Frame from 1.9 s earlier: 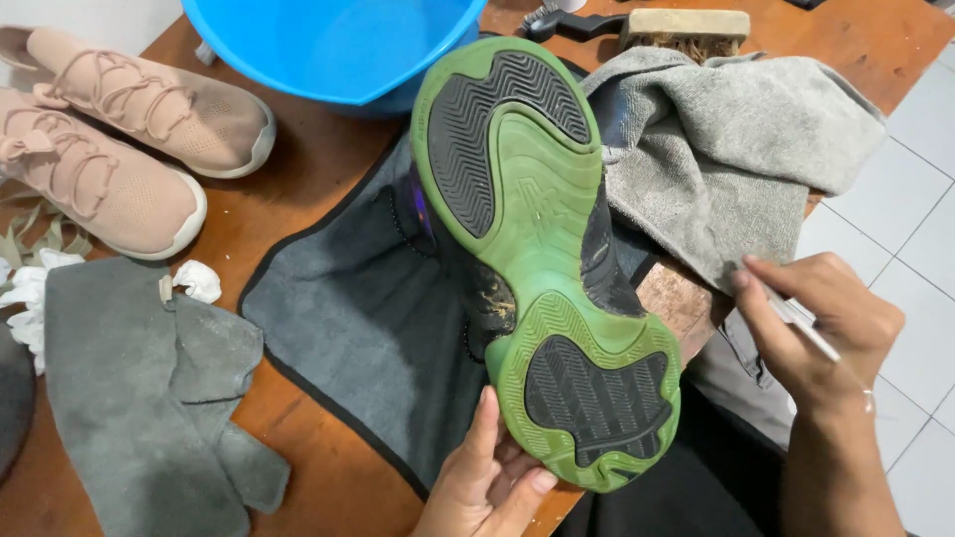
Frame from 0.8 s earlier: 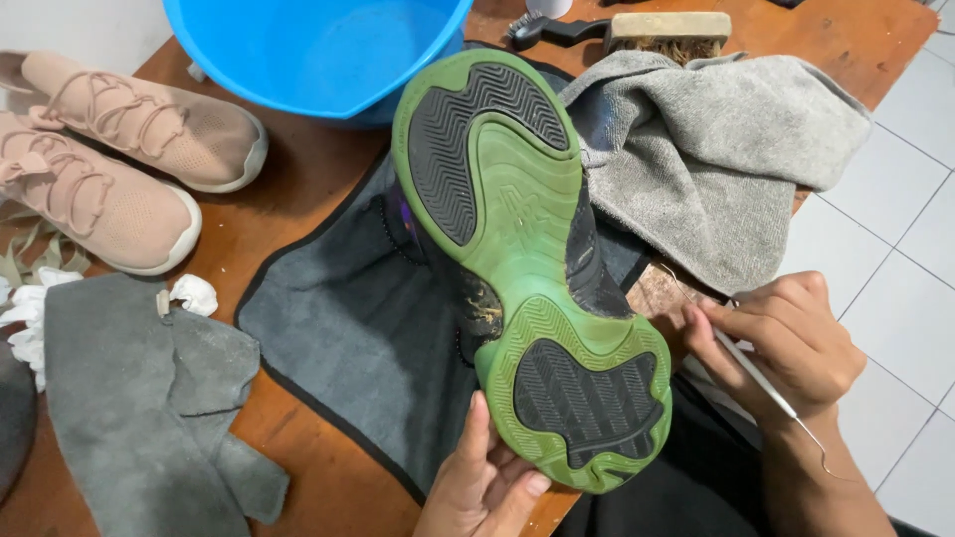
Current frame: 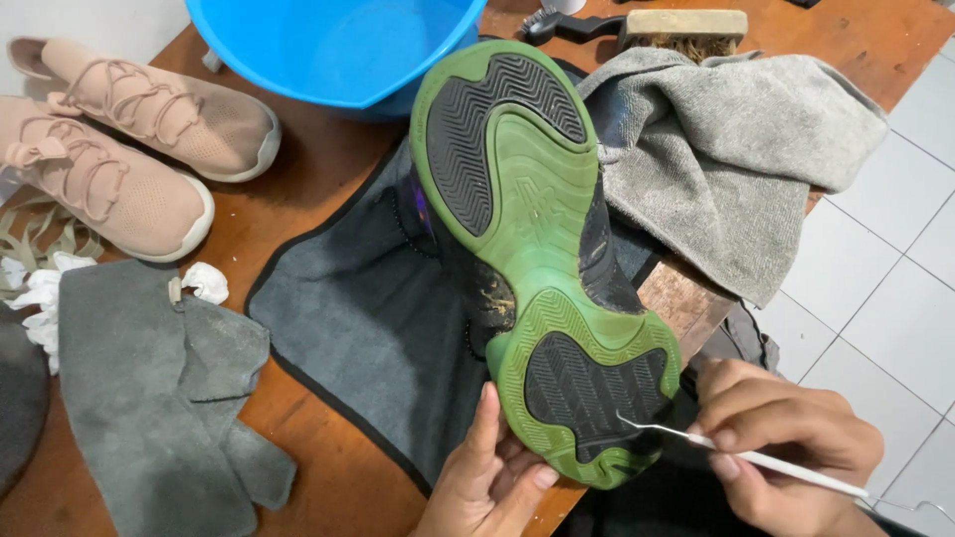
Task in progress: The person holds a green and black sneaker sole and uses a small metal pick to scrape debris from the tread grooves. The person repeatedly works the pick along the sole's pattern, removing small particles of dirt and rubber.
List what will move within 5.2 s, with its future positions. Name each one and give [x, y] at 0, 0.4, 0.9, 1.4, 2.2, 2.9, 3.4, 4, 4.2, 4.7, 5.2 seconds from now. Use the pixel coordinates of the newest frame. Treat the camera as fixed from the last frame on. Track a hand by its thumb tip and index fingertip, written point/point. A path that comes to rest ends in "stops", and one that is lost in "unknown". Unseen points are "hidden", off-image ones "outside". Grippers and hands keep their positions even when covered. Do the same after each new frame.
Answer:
white-handled metal pick: [779, 465] [769, 447] [757, 447] [743, 460] [742, 464] [746, 459] [746, 458] [744, 465] [745, 458] stops
right hand: [715, 456]/[716, 445] [708, 436]/[727, 427] [695, 428]/[722, 429] [677, 433]/[704, 441] [676, 437]/[702, 444] [680, 425]/[712, 440] stops

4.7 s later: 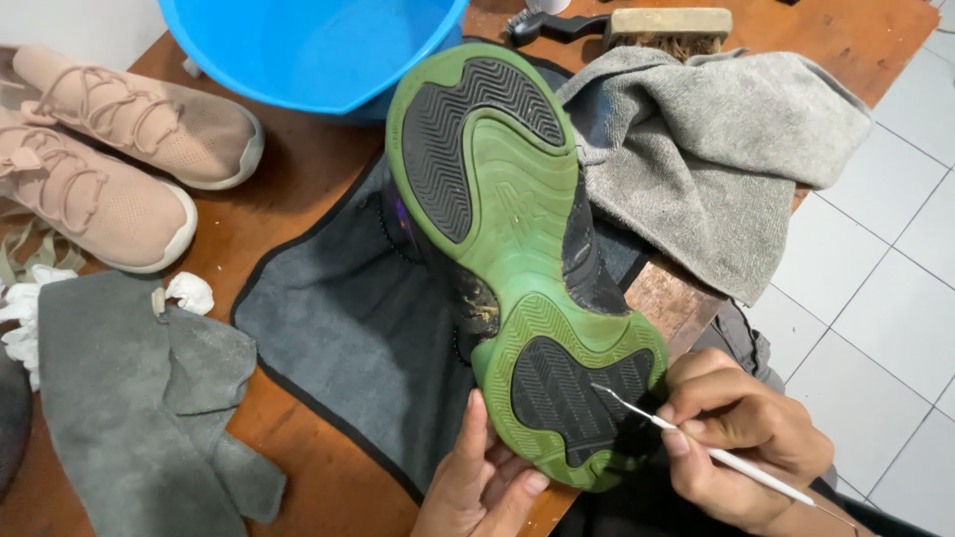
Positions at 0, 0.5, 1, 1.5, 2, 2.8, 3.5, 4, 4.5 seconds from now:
white-handled metal pick: [734, 462] [734, 460] [737, 462] [736, 454] [801, 392] [781, 358] [753, 354] [738, 344] [768, 336]
right hand: [667, 428]/[698, 444] [667, 425]/[697, 443] [668, 428]/[698, 444] [670, 426]/[697, 435] [748, 376]/[755, 388] [709, 306]/[733, 312] [687, 297]/[717, 331] [692, 313]/[713, 324] [700, 316]/[731, 319]

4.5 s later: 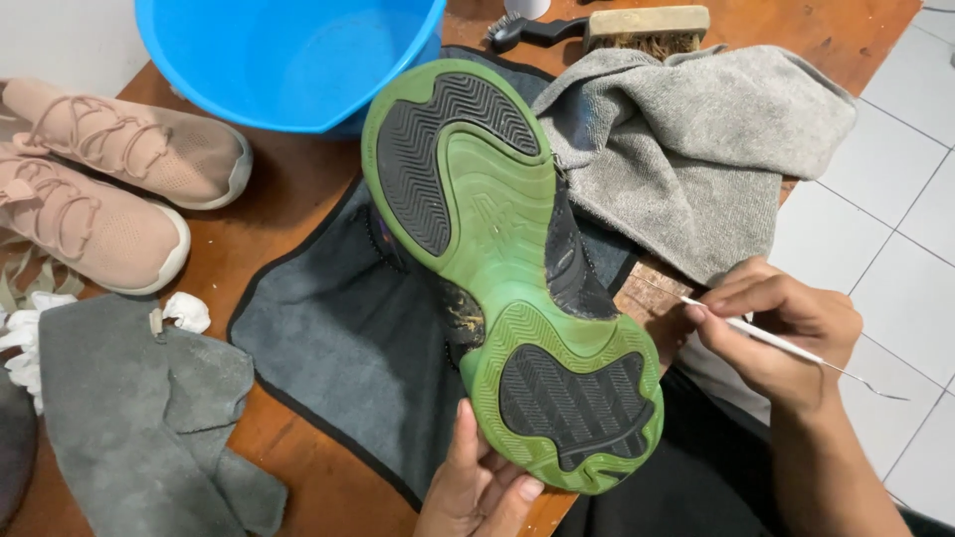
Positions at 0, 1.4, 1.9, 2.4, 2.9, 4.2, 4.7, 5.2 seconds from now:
white-handled metal pick: [755, 331] [785, 434] [777, 447] [777, 463] [773, 466] [754, 462] [750, 478] [755, 478]
right hand: [688, 314]/[718, 316] [707, 400]/[713, 407] [706, 404]/[717, 417] [700, 417]/[709, 423] [696, 416]/[706, 422] [675, 414]/[677, 412] [669, 426]/[674, 422] [669, 430]/[672, 422]

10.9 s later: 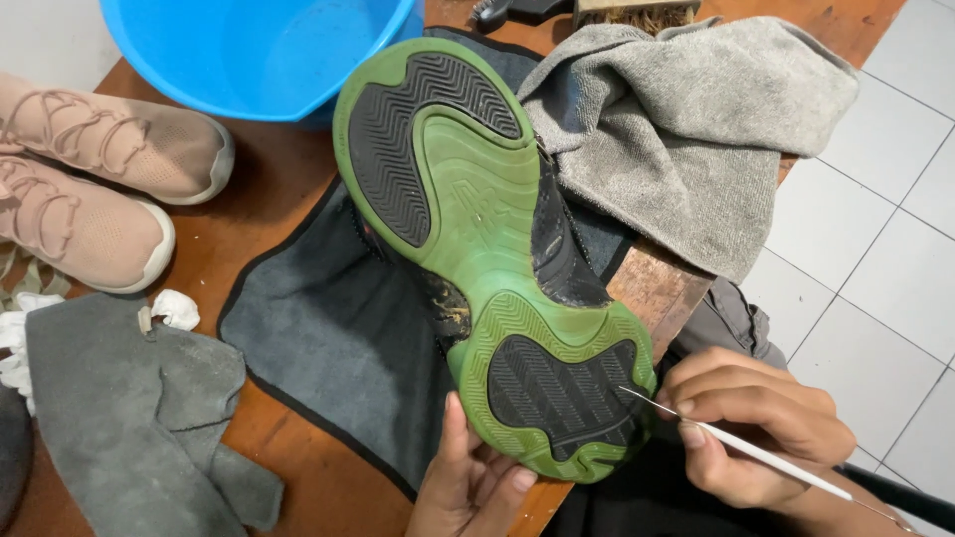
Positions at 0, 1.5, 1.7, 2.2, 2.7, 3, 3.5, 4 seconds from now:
white-handled metal pick: [766, 458] [754, 461] [757, 459] [746, 449] [749, 458] [746, 464] [747, 462] [754, 457]
right hand: [682, 416]/[683, 410] [670, 416]/[670, 419] [674, 416]/[673, 414] [672, 412]/[669, 399] [670, 418]/[670, 409] stops

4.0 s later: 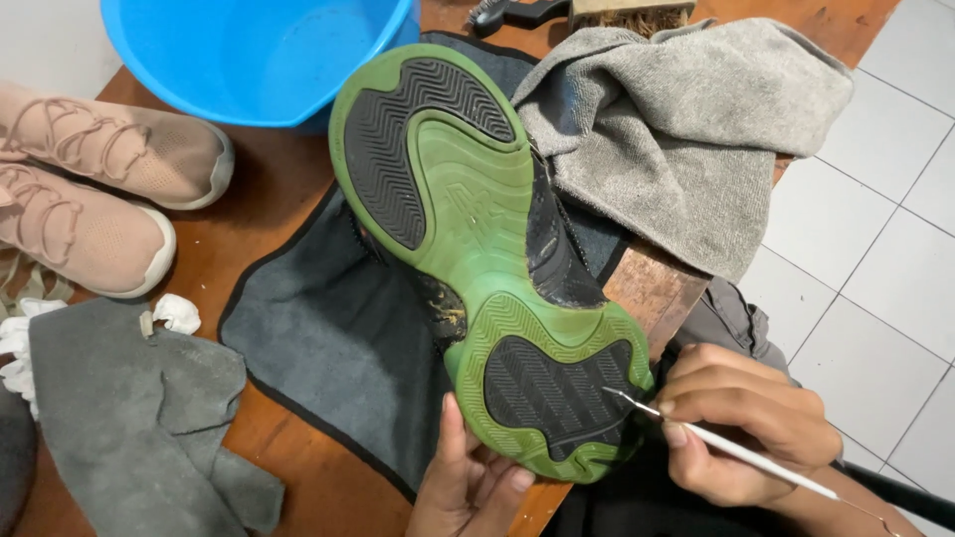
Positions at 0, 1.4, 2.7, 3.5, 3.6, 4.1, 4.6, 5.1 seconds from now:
white-handled metal pick: [748, 455] [744, 456] [746, 451] [752, 440] [749, 443] [750, 446] [753, 430] [754, 425]
right hand: [664, 414]/[663, 410] [662, 415]/[661, 413] [667, 423]/[664, 418] [671, 411]/[672, 398] [672, 418]/[666, 409] [668, 422]/[661, 413] [669, 411]/[666, 402] [673, 399]/[671, 392]

